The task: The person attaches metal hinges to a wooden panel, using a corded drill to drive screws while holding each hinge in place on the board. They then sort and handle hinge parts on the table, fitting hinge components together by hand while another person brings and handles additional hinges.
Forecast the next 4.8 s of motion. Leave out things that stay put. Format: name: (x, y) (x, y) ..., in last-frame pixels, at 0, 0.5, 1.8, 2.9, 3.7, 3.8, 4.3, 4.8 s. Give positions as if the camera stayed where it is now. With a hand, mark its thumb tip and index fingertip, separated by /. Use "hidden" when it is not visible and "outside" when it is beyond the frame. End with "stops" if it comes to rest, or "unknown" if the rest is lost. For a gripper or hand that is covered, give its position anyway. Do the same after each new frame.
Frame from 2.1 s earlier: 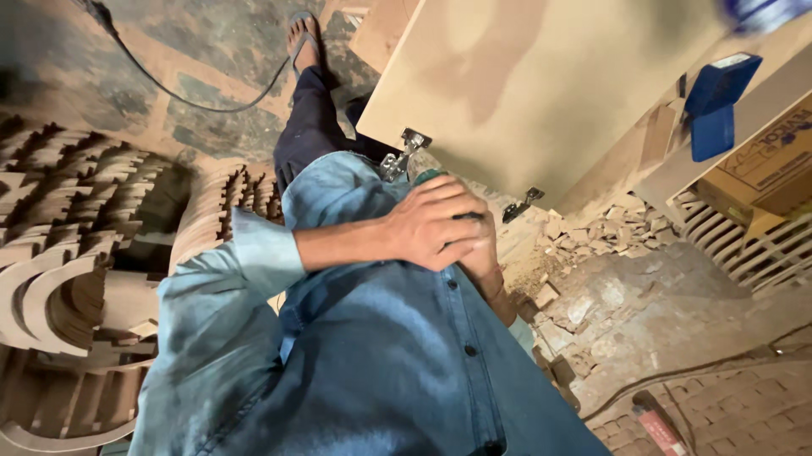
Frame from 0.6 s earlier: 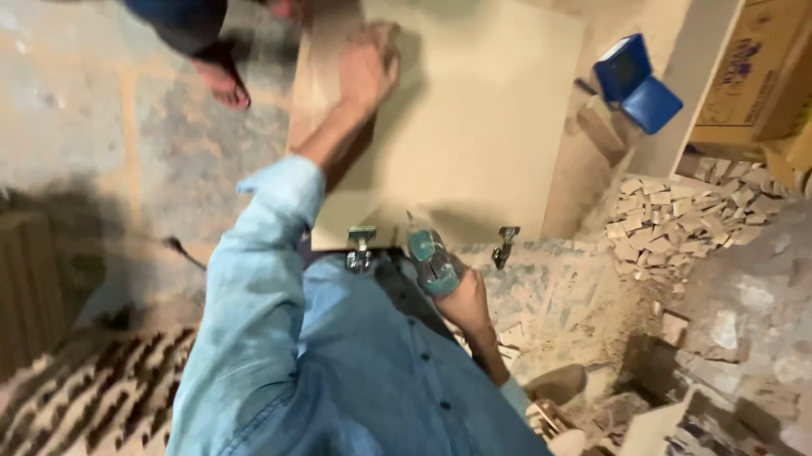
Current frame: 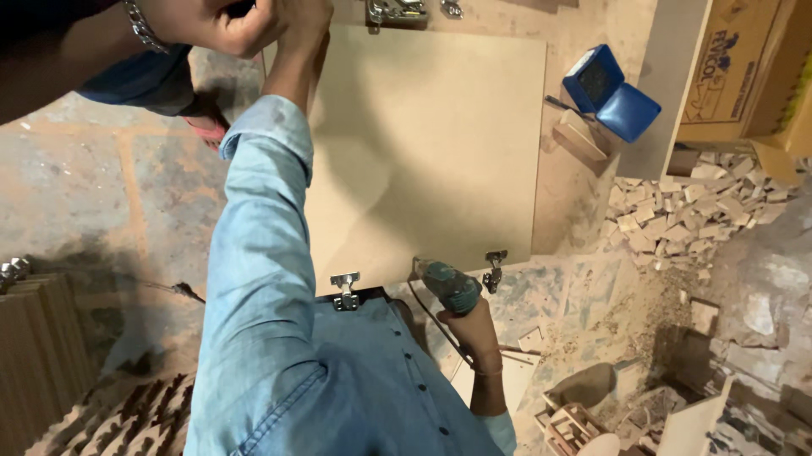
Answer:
teal corded drill: (450, 289) (451, 286) (549, 333) (589, 206) (590, 217) stops
right hand: (442, 314)/(447, 302) (446, 311)/(452, 286) (525, 342)/(532, 319) (570, 211)/(602, 194) (471, 239)/(496, 215) (472, 243)/(496, 221) (473, 240)/(498, 218) (471, 208)/(486, 182)

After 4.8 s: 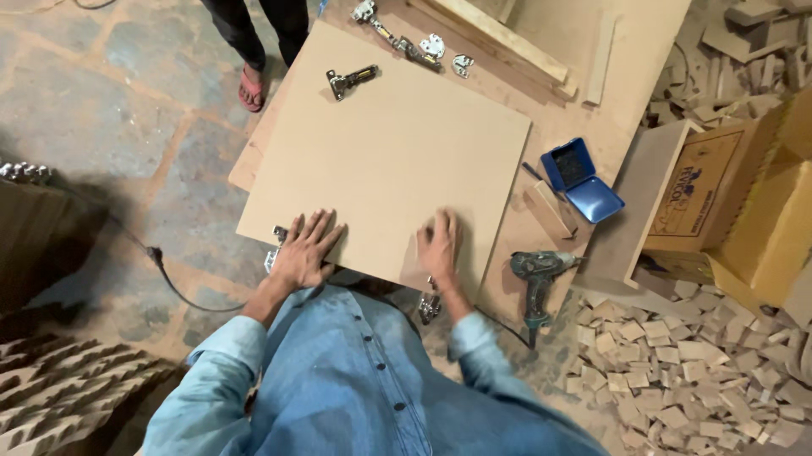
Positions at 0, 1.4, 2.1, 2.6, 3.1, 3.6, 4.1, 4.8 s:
wooden panel with two fitted hinges: (388, 162) hidden (284, 303) stops
right hand: (419, 227)/(439, 206) (379, 317)/(377, 313) (341, 349)/(350, 332) outside/(398, 453) outside outside outside outside

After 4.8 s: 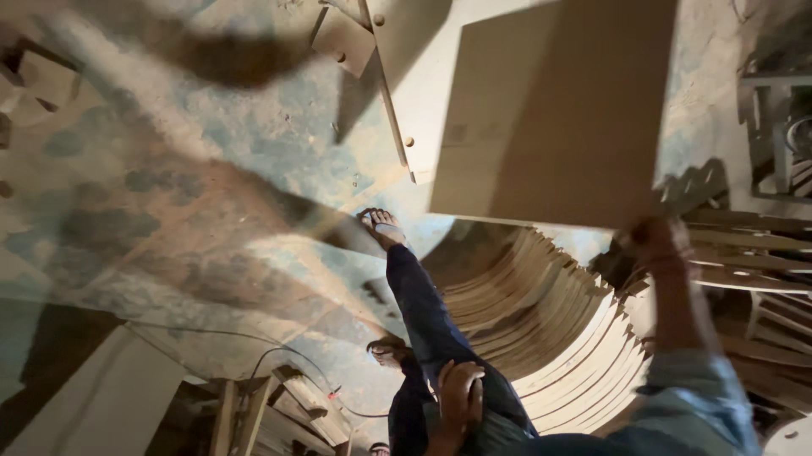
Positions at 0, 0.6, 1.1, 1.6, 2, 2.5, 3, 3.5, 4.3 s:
wooden panel with two round holes: (556, 111) (492, 143) (463, 163) (324, 380) outside outside outside outside outside
left hand: (481, 374)/(485, 365) (490, 357)/(489, 347) (405, 363)/(399, 360) outside/(337, 430) outside outside outside outside outside
right hand: (615, 224)/(619, 221) (541, 226)/(529, 222) (457, 142)/(452, 142) (380, 308)/(378, 298) outside outside outside outside outside

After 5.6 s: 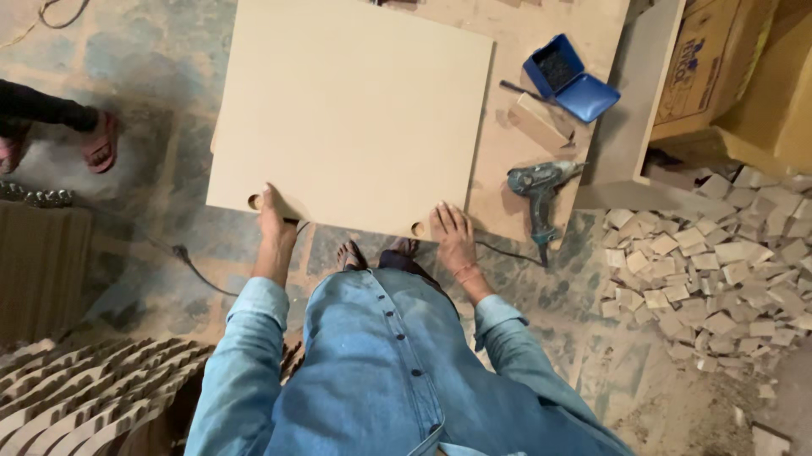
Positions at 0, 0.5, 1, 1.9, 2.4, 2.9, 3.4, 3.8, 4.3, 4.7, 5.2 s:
metal hinge with yellow damper: hidden hidden hidden outside outside (378, 108) (366, 114) (365, 110) (364, 108) (351, 105) outside
silver metal hinge: hidden hidden hidden outside outside (407, 84) (410, 85) (397, 90) (407, 80) (404, 76) (394, 63)
left hand: (264, 176)/(269, 176) (352, 146)/(325, 124) (365, 123)/(349, 95) (369, 133)/(355, 107) (367, 129)/(353, 102) (362, 127)/(346, 97) (355, 121)/(347, 91) (356, 123)/(350, 103) (357, 128)/(349, 117) (348, 121)/(340, 112) (338, 33)/(338, 25)
right hand: (439, 233)/(432, 206) (434, 195)/(437, 184) outside outside (387, 3)/outside (390, 91)/(401, 57) (406, 114)/(420, 83) (411, 113)/(417, 88) (414, 110)/(430, 89) (394, 114)/(400, 98) (396, 104)/(404, 89)

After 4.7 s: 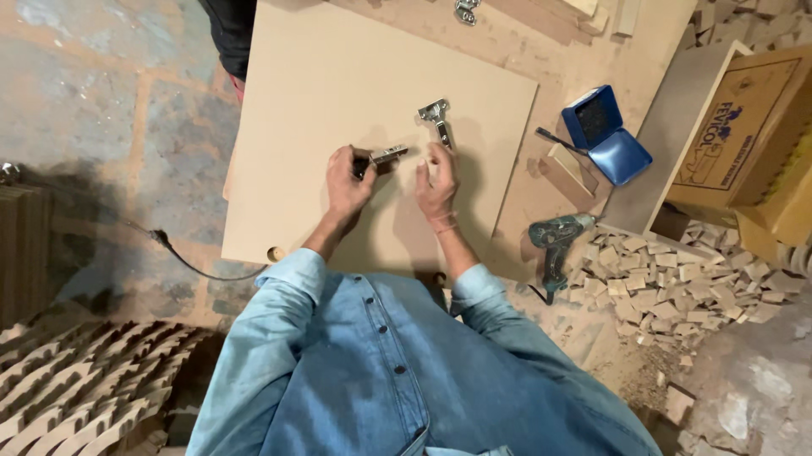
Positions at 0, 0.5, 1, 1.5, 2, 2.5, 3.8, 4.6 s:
metal hinge with yellow damper: (382, 158) (358, 28) (390, 11) stops
silver metal hinge: (438, 122) (432, 115) (424, 39) stops
left hand: (372, 162)/(364, 154) (367, 62)/(367, 51) (298, 17)/(299, 15) (326, 20)/(323, 43) (346, 22)/(337, 44) (344, 16)/(336, 38) outside/(338, 22) (352, 4)/(344, 23)
right hand: (422, 161)/(430, 144) (425, 148)/(436, 135) (522, 56)/(517, 62) (488, 48)/(491, 46) (489, 49)/(492, 45) (486, 48)/(490, 43) (478, 33)/(485, 27) (478, 34)/(484, 29)

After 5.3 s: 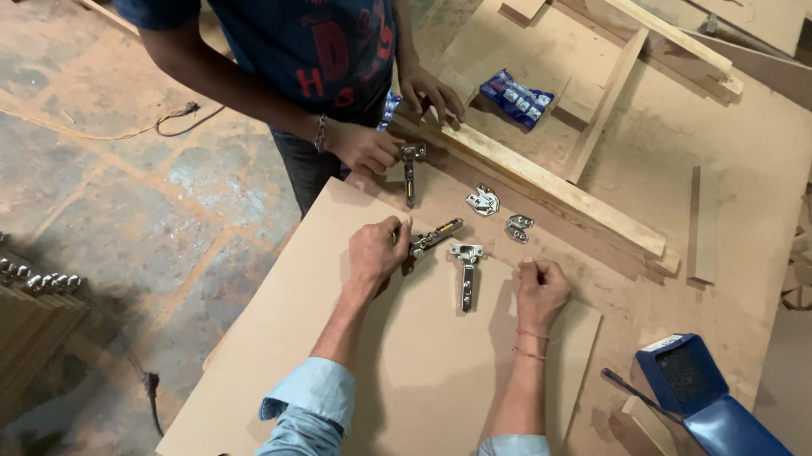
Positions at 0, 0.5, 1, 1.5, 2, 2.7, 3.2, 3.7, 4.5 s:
left hand: (409, 222)/(397, 235) (410, 224)/(399, 237) (409, 223)/(396, 239) (399, 215)/(391, 237) (395, 210)/(389, 234) (419, 226)/(404, 236) stops
right hand: (530, 261)/(527, 266) (519, 263)/(523, 265) (509, 262)/(513, 265) stops

